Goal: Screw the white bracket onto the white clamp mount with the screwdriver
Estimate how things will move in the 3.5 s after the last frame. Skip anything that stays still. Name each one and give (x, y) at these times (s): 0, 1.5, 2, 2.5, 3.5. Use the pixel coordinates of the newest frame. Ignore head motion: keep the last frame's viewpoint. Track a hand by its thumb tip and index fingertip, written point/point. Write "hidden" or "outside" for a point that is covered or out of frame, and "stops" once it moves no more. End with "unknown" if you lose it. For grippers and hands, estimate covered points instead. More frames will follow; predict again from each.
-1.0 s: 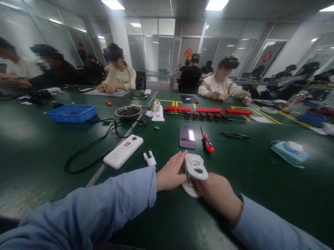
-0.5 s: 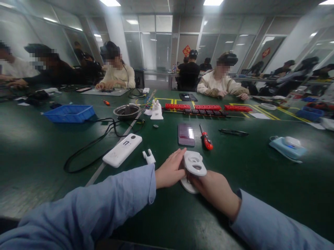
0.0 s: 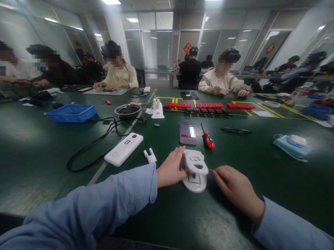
white clamp mount: (195, 170) (193, 167) (187, 173) (180, 179) (192, 170)
white forked bracket: (150, 156) (150, 156) (150, 156) (152, 139) (192, 152)
left hand: (193, 173)/(185, 147) (180, 162)/(185, 148) unknown
right hand: (211, 173)/(213, 179) (200, 177)/(196, 161) (179, 140)/(176, 140) (148, 145)/(148, 135) (189, 137)/(188, 141)

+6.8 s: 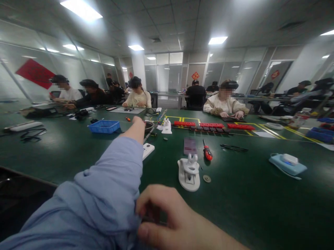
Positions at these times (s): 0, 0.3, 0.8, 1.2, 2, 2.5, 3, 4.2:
white clamp mount: (189, 175) (189, 175) (189, 175) (190, 172) (189, 161) (189, 171) (189, 169) (187, 163)
white forked bracket: (193, 160) (193, 160) (193, 160) (193, 160) (188, 146) (187, 150) (188, 149) (185, 147)
round metal washer: (207, 178) (207, 178) (207, 178) (205, 179) (210, 147) (185, 166) (189, 168) (188, 163)
right hand: (123, 247)/(127, 224) outside (109, 204)/(108, 205) (206, 178)/(205, 181) (205, 139)/(201, 140) (189, 156)/(188, 155) (193, 154)/(189, 141) (188, 156)/(187, 158)

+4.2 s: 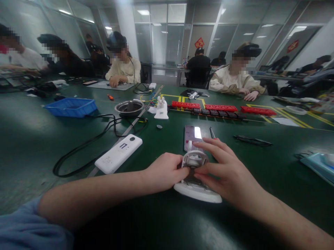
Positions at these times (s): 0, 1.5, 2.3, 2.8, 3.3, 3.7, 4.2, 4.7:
white clamp mount: (195, 179) (194, 173) (191, 172) (191, 172) (193, 174) (193, 173) (194, 175) (195, 172)
white forked bracket: (190, 147) (188, 146) (182, 148) (183, 148) (184, 148) (182, 147) stops
red and black screwdriver: (213, 135) (218, 148) (228, 203) hidden outside outside outside outside
left hand: (188, 169)/(189, 175) (195, 175)/(197, 166) (198, 174)/(197, 167) (193, 177)/(195, 167) (190, 177)/(195, 169) stops
right hand: (199, 171)/(196, 175) (213, 144)/(216, 134) unknown

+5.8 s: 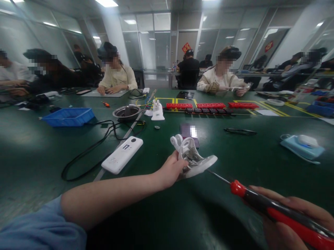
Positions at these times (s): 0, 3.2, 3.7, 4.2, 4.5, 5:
white clamp mount: (196, 159) (188, 153) (188, 158) (195, 158) (200, 180) (192, 177)
white forked bracket: (176, 142) (170, 142) (170, 145) (176, 138) (195, 152) (195, 155)
red and black screwdriver: hidden hidden (258, 183) (226, 146) (218, 137) (210, 134)
left hand: (188, 162)/(190, 152) (182, 153)/(185, 150) (179, 151)/(186, 156) (185, 160)/(189, 152) (192, 173)/(200, 158) (187, 172)/(196, 149)

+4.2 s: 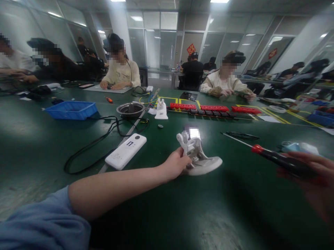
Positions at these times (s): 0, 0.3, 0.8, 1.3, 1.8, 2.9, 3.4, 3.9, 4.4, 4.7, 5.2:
white clamp mount: (200, 159) (205, 181) (197, 178) (202, 181) (276, 186) (278, 183) (278, 183) (272, 184) (209, 180) (192, 176) (195, 173)
white forked bracket: (183, 138) (200, 153) (200, 156) (209, 156) (304, 170) (222, 166) (142, 158) stops
red and black screwdriver: (230, 150) (221, 139) (214, 136) (206, 139) stops
left hand: (190, 160)/(194, 153) (198, 174)/(206, 159) (192, 172)/(202, 151) (179, 159)/(185, 143) (184, 162)/(191, 152) outside outside/(221, 241) (213, 237)/(231, 216) (202, 175)/(200, 155) (185, 158)/(184, 141) (193, 178)/(186, 147)

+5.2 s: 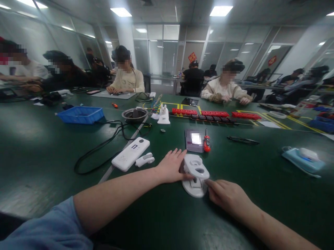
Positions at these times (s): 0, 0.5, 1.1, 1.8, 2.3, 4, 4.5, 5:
white forked bracket: (145, 160) (145, 160) (145, 160) (145, 160) (159, 146) (195, 153) stops
round metal washer: hidden (226, 166) (224, 165) (212, 173) hidden hidden hidden hidden
left hand: (193, 180)/(187, 150) (202, 169)/(204, 151) (187, 172)/(190, 153) (187, 174)/(188, 156) unknown
right hand: (208, 187)/(203, 184) (223, 162)/(219, 164) (224, 161)/(218, 164) (184, 146)/(185, 149) (161, 156)/(163, 147) (192, 152)/(192, 145) (192, 154)/(193, 148) (200, 147)/(194, 144)

